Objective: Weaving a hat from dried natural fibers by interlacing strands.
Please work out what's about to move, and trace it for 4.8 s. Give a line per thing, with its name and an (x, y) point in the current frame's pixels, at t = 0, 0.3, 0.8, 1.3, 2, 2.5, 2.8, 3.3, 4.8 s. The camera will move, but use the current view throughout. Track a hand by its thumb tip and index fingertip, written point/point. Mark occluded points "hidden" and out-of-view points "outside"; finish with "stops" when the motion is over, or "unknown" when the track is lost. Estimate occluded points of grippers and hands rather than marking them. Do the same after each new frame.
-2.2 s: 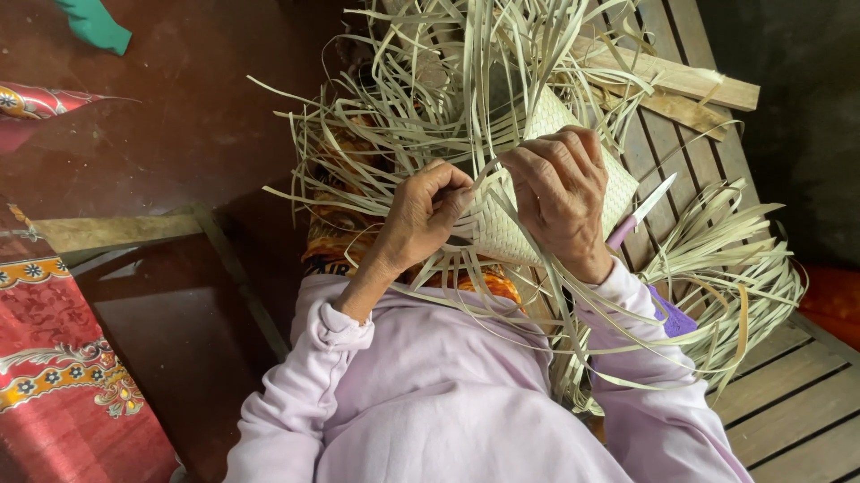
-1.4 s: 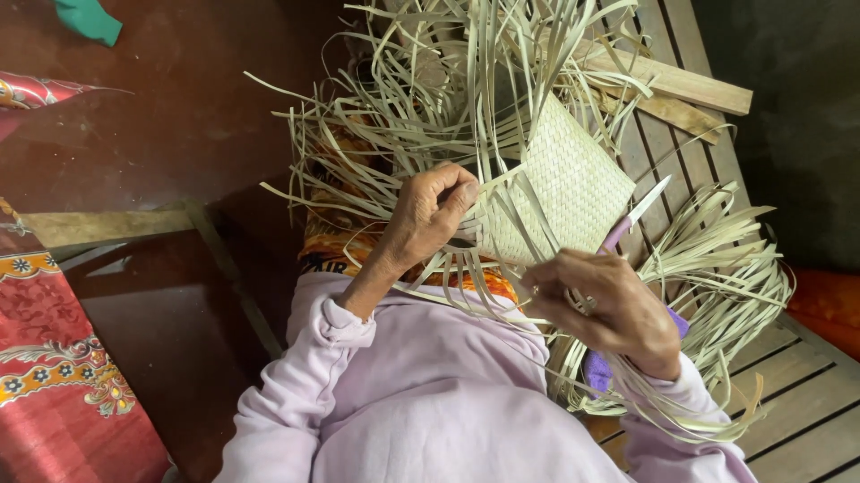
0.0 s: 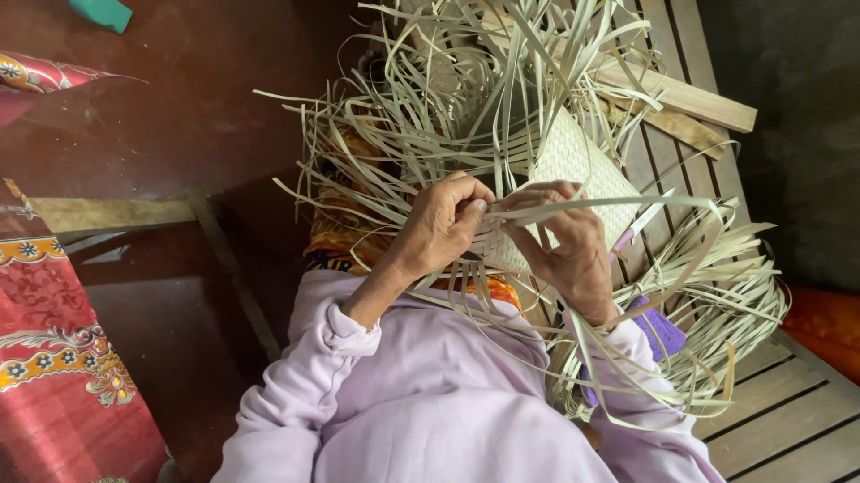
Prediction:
left hand: (479, 202)/(494, 205) (493, 201)/(497, 214) (491, 211)/(495, 218) (491, 210)/(495, 219) (499, 211)/(499, 226) (500, 208)/(500, 221) (520, 216)/(503, 224) (511, 199)/(499, 221) (499, 186)/(497, 200)
right hand: (503, 220)/(503, 219) (495, 227)/(493, 225) (518, 270)/(516, 267) (513, 232)/(520, 218) (523, 223)/(521, 203) (514, 224)/(512, 220) (509, 206)/(510, 198) (497, 172)/(509, 153) (515, 195)/(521, 191)

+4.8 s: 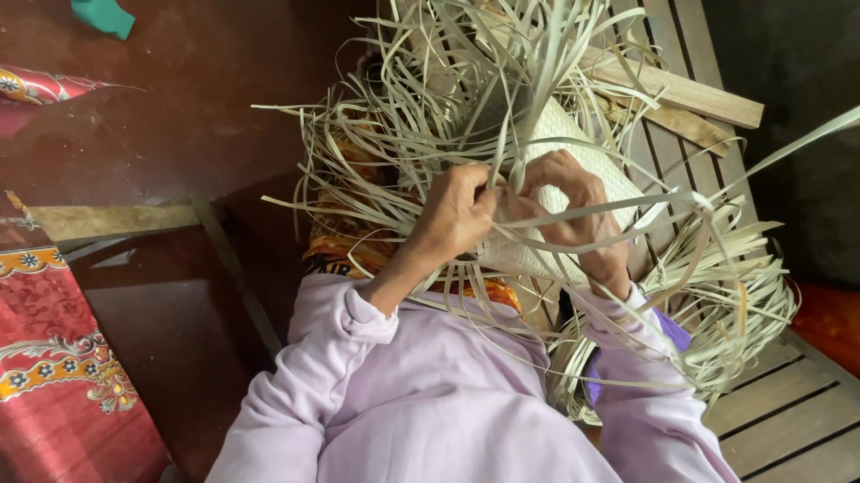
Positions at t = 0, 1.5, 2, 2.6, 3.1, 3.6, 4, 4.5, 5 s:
left hand: (495, 191)/(494, 205) (506, 176)/(500, 195) (499, 183)/(493, 202) (498, 189)/(495, 206) (499, 187)/(495, 207) (504, 184)/(497, 205) (502, 180)/(488, 195) (498, 179)/(489, 196) (511, 176)/(497, 192)
right hand: (511, 200)/(517, 196) (570, 180)/(546, 172) (531, 212)/(530, 194) (527, 211)/(529, 204) (524, 191)/(526, 185) (524, 181)/(531, 177) (654, 164)/(633, 147) (516, 170)/(519, 164) (551, 197)/(547, 192)

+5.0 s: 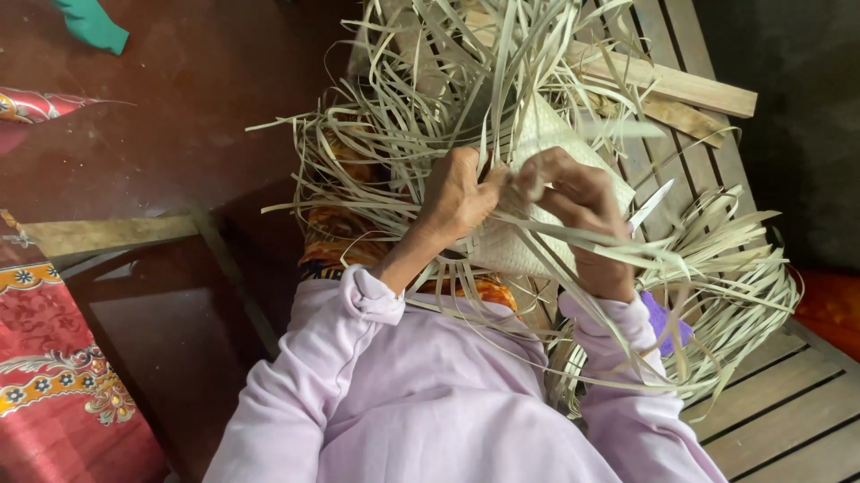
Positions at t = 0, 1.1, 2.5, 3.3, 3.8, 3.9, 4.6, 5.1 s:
left hand: (500, 175)/(487, 190) (503, 176)/(490, 164) (461, 198)/(466, 202) (442, 185)/(446, 192) (437, 194)/(450, 203) (441, 195)/(454, 203) (456, 195)/(467, 200) (476, 209)/(468, 205)
right hand: (538, 194)/(533, 189) (519, 188)/(522, 178) (500, 235)/(501, 238) (524, 151)/(522, 156) (493, 197)/(493, 186) (481, 224)/(477, 216) (484, 237)/(464, 225) (494, 177)/(498, 173)

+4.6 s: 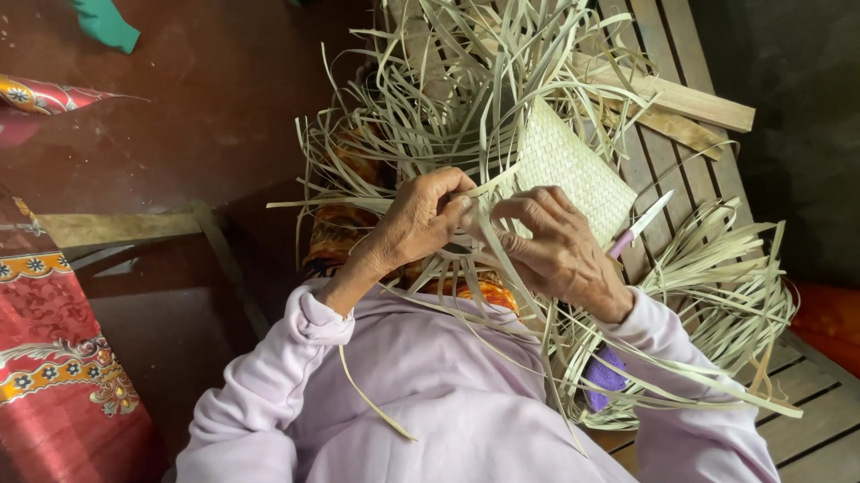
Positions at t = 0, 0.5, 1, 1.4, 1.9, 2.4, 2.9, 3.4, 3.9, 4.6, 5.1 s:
left hand: (465, 196)/(475, 201) (484, 209)/(476, 206) (483, 195)/(479, 207) (479, 184)/(472, 205) (471, 177)/(464, 197) (472, 172)/(475, 175) (494, 165)/(488, 180) (512, 208)/(492, 205) (487, 162)/(487, 174) (476, 171)/(472, 177) (477, 169)/(472, 180)
right hand: (492, 237)/(473, 224) (503, 178)/(508, 175) (505, 181)/(513, 179) (537, 156)/(541, 153) (549, 167)/(555, 152) (490, 166)/(493, 152) (484, 160)/(487, 151) (474, 151)/(481, 148) (480, 141)/(483, 141) (484, 150)/(484, 152) (480, 143)/(485, 137)

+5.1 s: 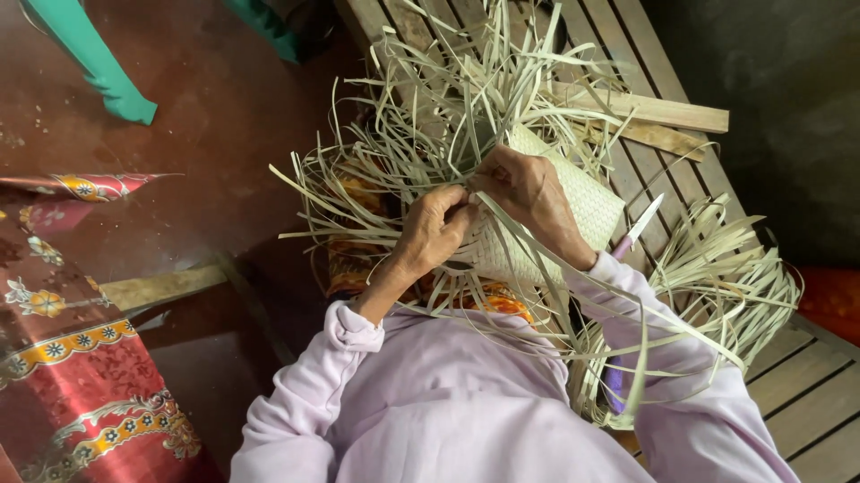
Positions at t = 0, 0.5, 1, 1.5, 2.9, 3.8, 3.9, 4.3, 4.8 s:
partly woven straw hat with loose strands: (513, 197) (511, 188) (509, 180) (511, 180) (514, 190) stops
left hand: (477, 205)/(473, 214) (466, 198)/(467, 209) (469, 196)/(469, 201) (467, 195)/(474, 212) (473, 211)/(478, 215) (502, 210)/(498, 221) (503, 210)/(503, 223) (492, 212)/(493, 229) (506, 210)/(508, 217)
right hand: (476, 182)/(480, 177) (475, 177)/(472, 178) (467, 182)/(471, 190) (487, 196)/(481, 199) (524, 236)/(521, 230) (497, 187)/(495, 205) (504, 177)/(493, 195) (529, 142)/(515, 164) (504, 199)/(501, 193)

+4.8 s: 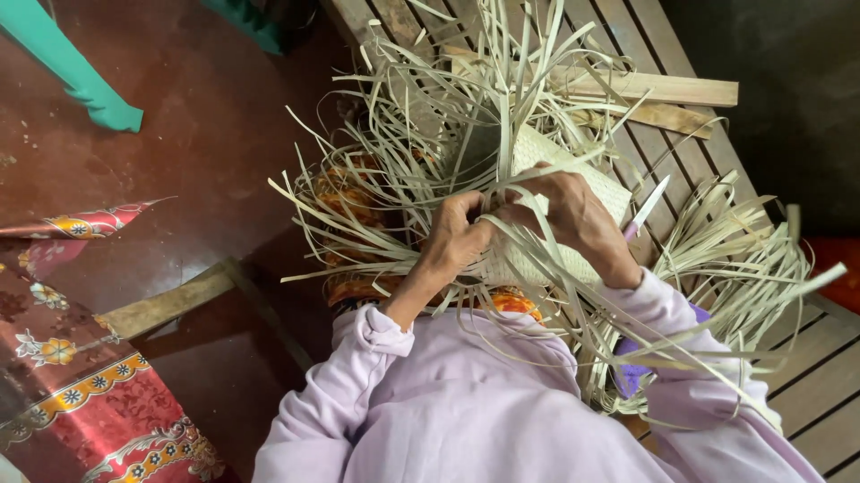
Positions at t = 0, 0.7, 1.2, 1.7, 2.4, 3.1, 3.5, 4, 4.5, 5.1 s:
partly woven straw hat with loose strands: (519, 199) (524, 197) (526, 198) (538, 250) (619, 270) (694, 286) (638, 244) (610, 233) (682, 219) (625, 227)
left hand: (507, 218)/(509, 224) (506, 217)/(506, 226) (501, 218)/(499, 236) (515, 269)/(517, 282) (611, 292)/(613, 296) (667, 300)/(645, 312) (652, 272)/(623, 290) (631, 247)/(618, 257) (710, 247)/(710, 253) (611, 239)/(619, 220)
right hand: (504, 210)/(500, 203) (541, 229)/(540, 238) (532, 237)/(532, 237) (551, 293)/(553, 301) (682, 297)/(675, 320) (807, 246)/(786, 266) (706, 238)/(687, 232) (697, 224)/(655, 219) (771, 230)/(754, 230) (675, 253)/(680, 249)

